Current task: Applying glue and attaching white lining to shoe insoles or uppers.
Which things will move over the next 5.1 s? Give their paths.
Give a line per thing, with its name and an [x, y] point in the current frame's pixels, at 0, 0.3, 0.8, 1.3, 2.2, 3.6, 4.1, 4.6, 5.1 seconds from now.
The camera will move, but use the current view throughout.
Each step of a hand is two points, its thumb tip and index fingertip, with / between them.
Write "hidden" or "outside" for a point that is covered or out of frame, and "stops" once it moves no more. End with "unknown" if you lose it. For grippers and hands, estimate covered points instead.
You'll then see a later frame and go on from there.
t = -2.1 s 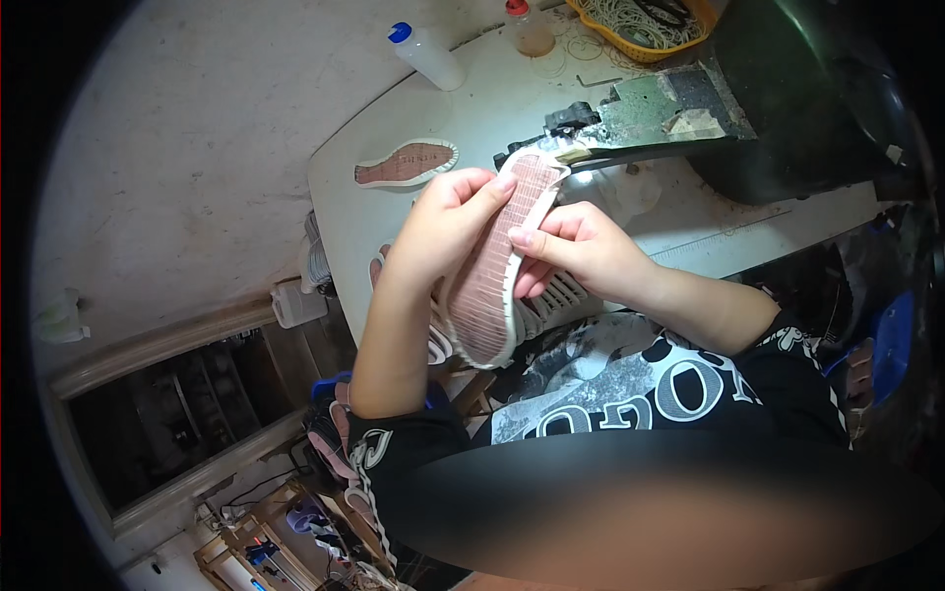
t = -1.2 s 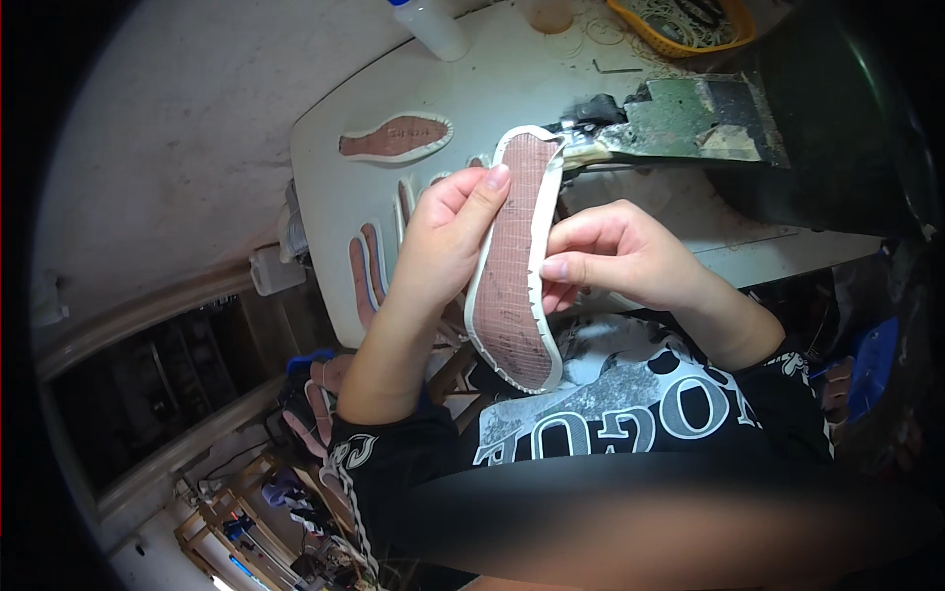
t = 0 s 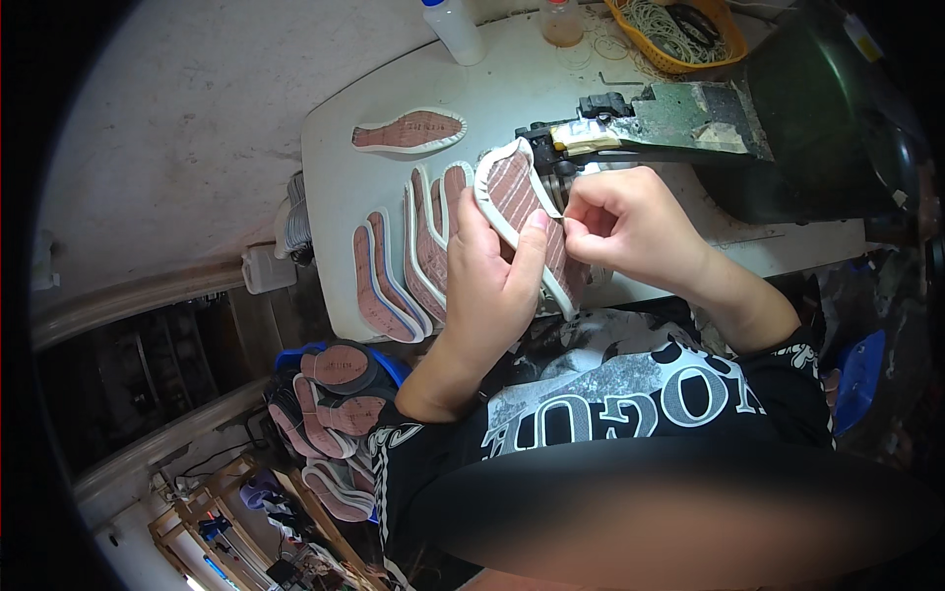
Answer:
pink insole with white edging: [532, 225] [522, 222] [527, 209] [558, 203] [544, 159] [556, 286] [570, 295] [574, 321] [566, 326]
left hand: [541, 217]/[511, 181] [530, 212]/[494, 172] [530, 191]/[485, 146] [532, 124]/[503, 122] [527, 60]/[527, 72] [577, 220]/[575, 195] [582, 234]/[562, 208] [608, 310]/[583, 269] [603, 310]/[579, 270]
right hand: [571, 230]/[583, 223] [560, 232]/[572, 217] [576, 221]/[584, 219] [612, 246]/[583, 242] [578, 171]/[555, 183] [620, 228]/[595, 220] [617, 240]/[605, 232] [637, 255]/[609, 267] [621, 281]/[609, 288]

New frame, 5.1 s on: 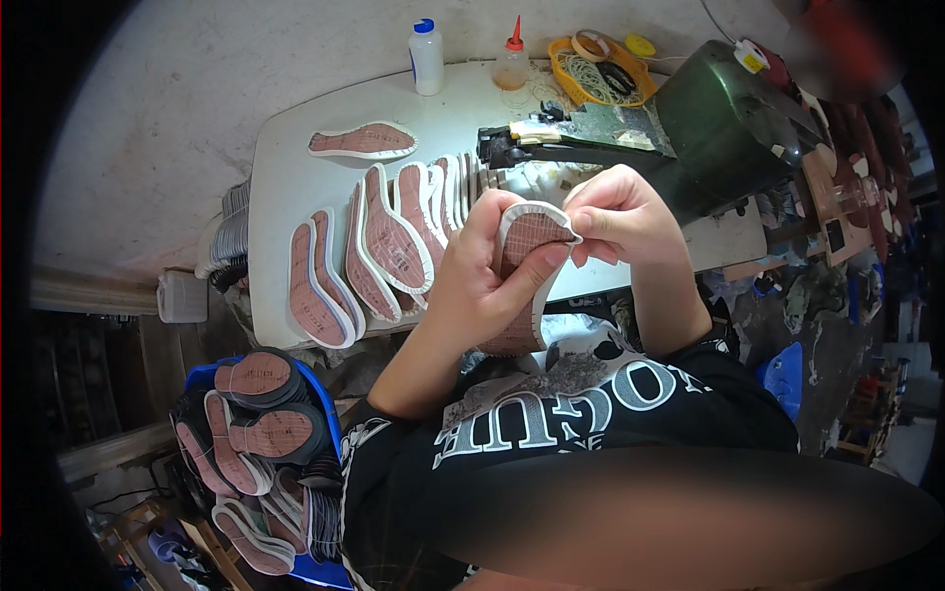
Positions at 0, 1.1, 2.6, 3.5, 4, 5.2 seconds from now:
pink insole with white edging: [523, 275] [536, 271] [549, 281] [485, 231] [527, 237] [466, 147]
white glue bottle with blue cap: [425, 58] [425, 58] [425, 58] [425, 58] [430, 53] [509, 226]
left hand: [559, 251]/[533, 224] [572, 256]/[543, 225] [578, 267]/[552, 234] [392, 161]/[386, 159] [448, 77]/[414, 68] [541, 280]/[488, 205]
right hand: [574, 222]/[561, 236] [603, 176]/[605, 187] [600, 224]/[584, 246] [520, 283]/[502, 249] [571, 297]/[550, 267] [502, 335]/[489, 252]

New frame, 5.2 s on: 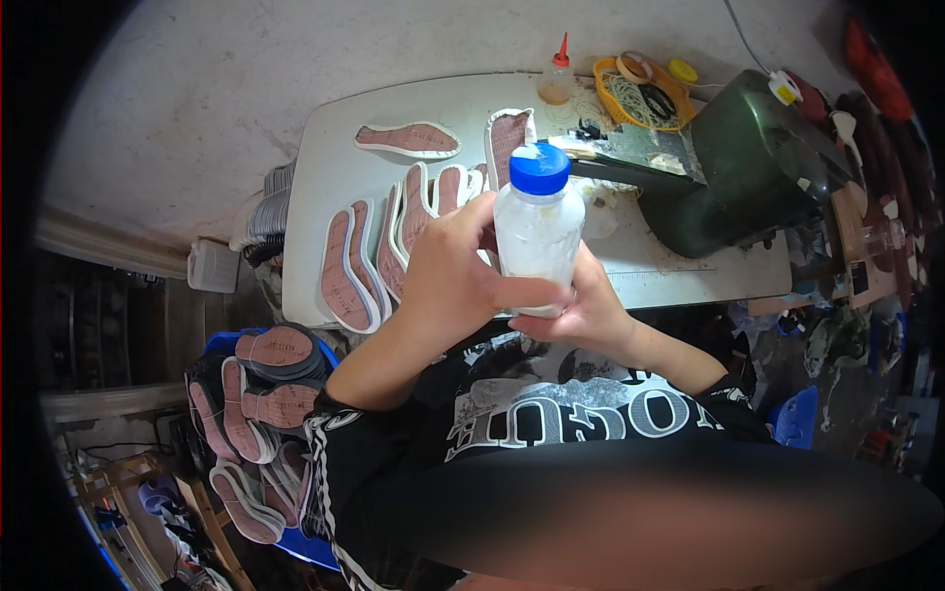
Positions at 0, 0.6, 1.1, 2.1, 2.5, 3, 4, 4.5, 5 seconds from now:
pink insole with white edging: [506, 155] [544, 242] [541, 269] [564, 272] [562, 272] [561, 278] [565, 277] [550, 271] [523, 256]
white glue bottle with blue cap: [537, 232] [621, 227] [605, 197] [666, 258] [613, 266] [622, 262] stops
round flat dark green packet: hidden hidden [834, 440] [834, 440] [834, 440] [834, 440] [825, 353] [835, 332] [839, 324]
left hand: [561, 286]/[521, 211] [541, 248]/[528, 201] [533, 267]/[529, 243] [546, 261]/[544, 219] [543, 257]/[544, 214] [541, 260]/[543, 220] [545, 257]/[547, 218] [530, 249]/[528, 210] [500, 237]/[490, 200]
right hand: [521, 334]/[518, 256] [636, 312]/[609, 270] [632, 281]/[609, 237] [624, 327]/[633, 281] [579, 301]/[604, 258] [642, 284]/[674, 260] [801, 352]/[800, 324] [796, 317]/[824, 316] [801, 309]/[836, 310]

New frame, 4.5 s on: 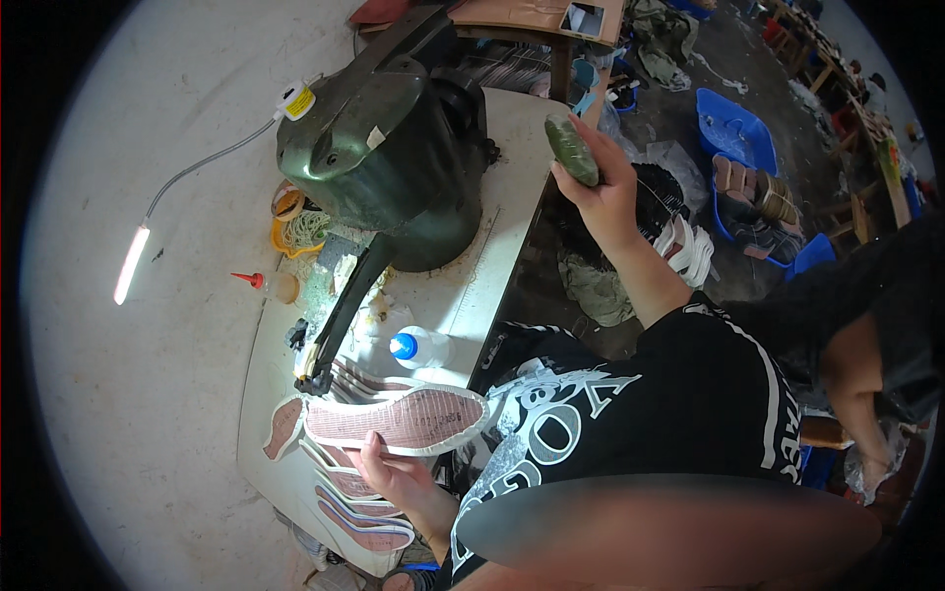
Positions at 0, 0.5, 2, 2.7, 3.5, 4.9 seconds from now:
pink insole with white edging: [397, 423] [381, 431] [363, 478] [396, 411] [420, 389] [416, 395]
white glue bottle with blue cap: [421, 349] [421, 349] [421, 349] [412, 306] [358, 363] [361, 353]
round flat dark green packet: [571, 151] [578, 122] hidden hidden hidden hidden
left hand: [366, 440]/[346, 413] [352, 453]/[332, 432] [343, 499]/[322, 481] [398, 424]/[381, 383] [441, 394]/[442, 363] [428, 404]/[398, 364]
right hand: [557, 168]/[571, 126] [561, 146]/[581, 93] [530, 98]/[534, 67] [442, 331]/[402, 284] [401, 331]/[344, 326] [410, 356]/[357, 333]

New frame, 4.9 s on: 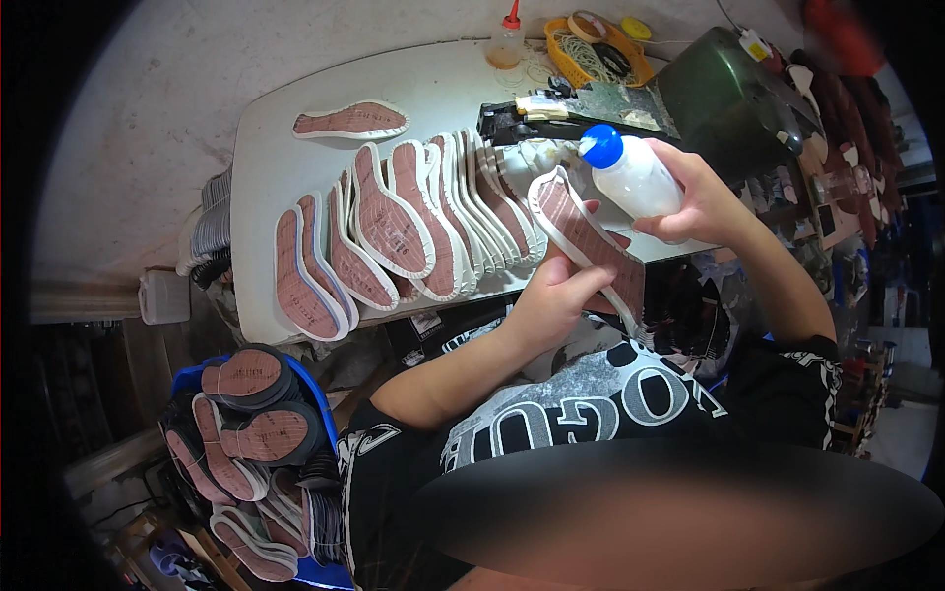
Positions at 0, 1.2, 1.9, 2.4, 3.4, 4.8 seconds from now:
pink insole with white edging: [589, 248] [431, 214] [394, 209] [414, 198] [512, 200] [513, 223]
white glue bottle with blue cap: [632, 174] [464, 40] [462, 47] [453, 53] stops
left hand: [609, 269]/[596, 212] [414, 226]/[400, 174] [383, 223]/[368, 170] [385, 203]/[395, 167] [538, 211]/[545, 175] [514, 187]/[499, 166]
right hand: [644, 226]/[624, 158] [473, 63]/[467, 20] [465, 60]/[475, 35] [447, 74]/[464, 64] [541, 324]/[532, 202] [532, 279]/[527, 290]

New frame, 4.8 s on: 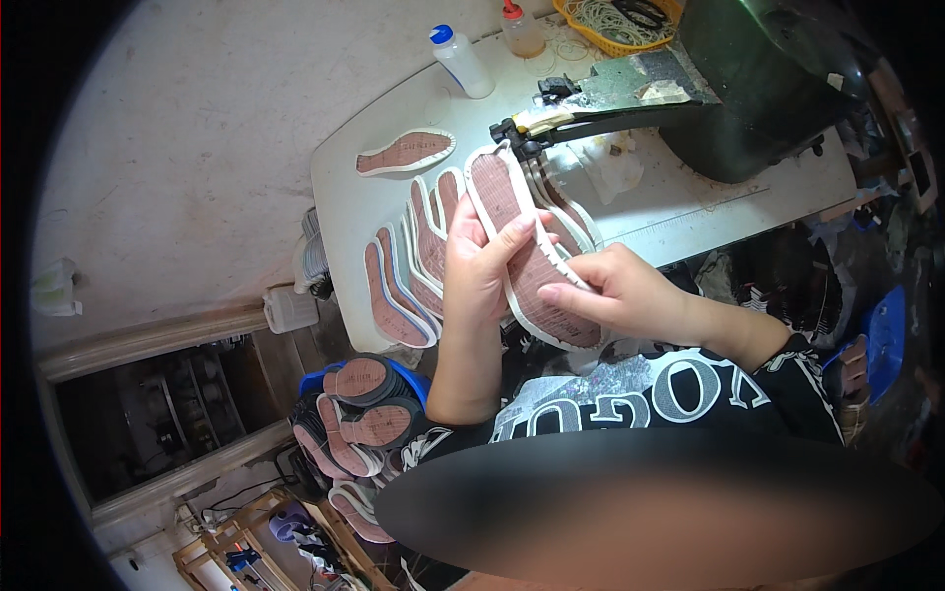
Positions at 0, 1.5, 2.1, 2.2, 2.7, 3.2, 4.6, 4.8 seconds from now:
pink insole with white edging: [530, 251] [551, 296] [548, 301] [550, 301] [555, 300] [554, 301] [562, 310] [563, 307]
left hand: [521, 218]/[513, 192] [573, 312]/[567, 257] [580, 302]/[559, 257] [584, 300]/[560, 253] [587, 296]/[572, 254] [586, 299]/[573, 245] [600, 296]/[593, 247] [600, 294]/[593, 245]
right hand: [549, 307]/[558, 309] [592, 275]/[581, 272] [593, 261]/[588, 274] [596, 257]/[591, 270] [605, 254]/[590, 267] [614, 249]/[608, 247] [620, 252]/[636, 245] [615, 238]/[634, 236]

